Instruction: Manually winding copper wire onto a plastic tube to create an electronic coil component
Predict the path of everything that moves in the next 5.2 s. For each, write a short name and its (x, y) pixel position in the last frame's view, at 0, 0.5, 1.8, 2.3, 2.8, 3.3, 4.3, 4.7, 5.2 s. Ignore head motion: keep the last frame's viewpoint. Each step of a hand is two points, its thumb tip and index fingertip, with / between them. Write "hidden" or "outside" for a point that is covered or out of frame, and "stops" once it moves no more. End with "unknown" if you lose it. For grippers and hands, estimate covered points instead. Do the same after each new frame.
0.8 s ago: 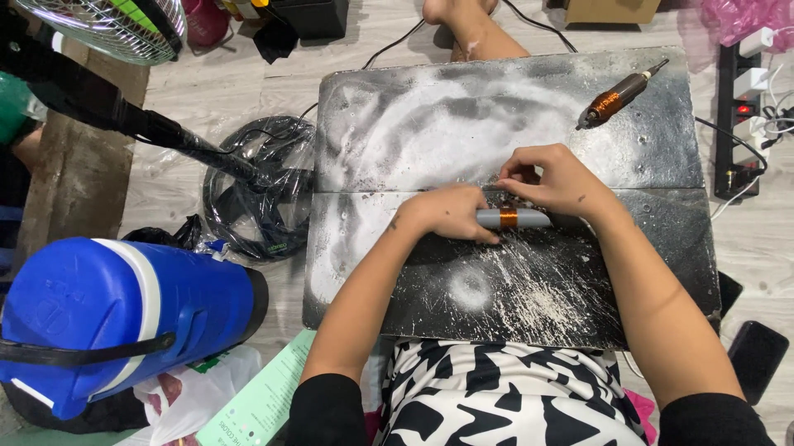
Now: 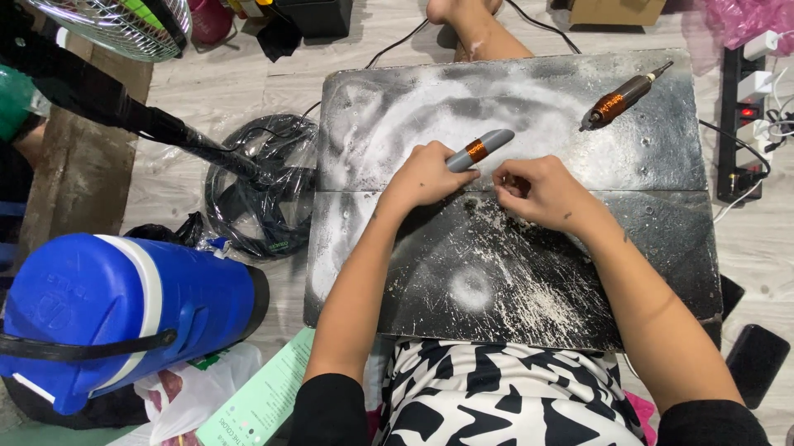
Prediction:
grey plastic tube with copper coil: (475, 151) (505, 213) (505, 207) (479, 154) (501, 200) (483, 168) (485, 164) (513, 226) (487, 176)
left hand: (470, 177)/(454, 186) (490, 232)/(474, 230) (486, 227)/(478, 218) (481, 185)/(461, 193) (485, 221)/(472, 217) (477, 195)/(466, 195) (482, 194)/(469, 199) (493, 248)/(480, 242) (478, 203)/(465, 207)
right hand: (497, 192)/(501, 191) (507, 174)/(503, 170) (509, 166)/(510, 164) (501, 188)/(503, 187) (513, 167)/(512, 165) (505, 182)/(499, 179) (502, 186)/(496, 185) (512, 173)/(510, 171) (499, 192)/(497, 193)

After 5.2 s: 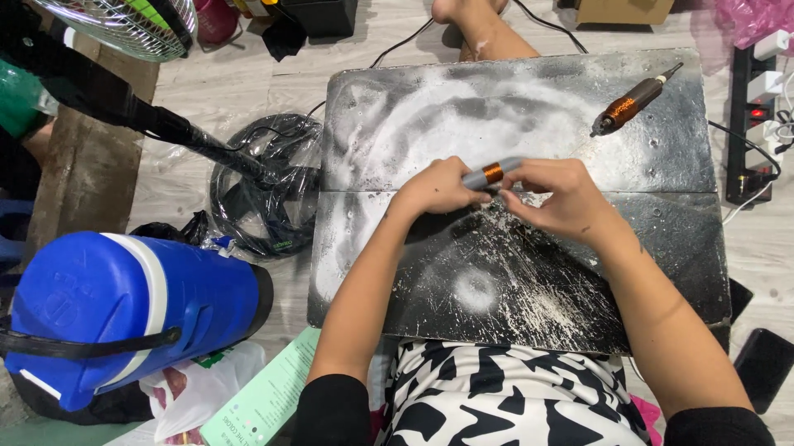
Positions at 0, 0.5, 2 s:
grey plastic tube with copper coil: (491, 173) (479, 148) (494, 185)
left hand: (482, 201)/(469, 204) (478, 177)/(462, 189) (489, 206)/(468, 215)

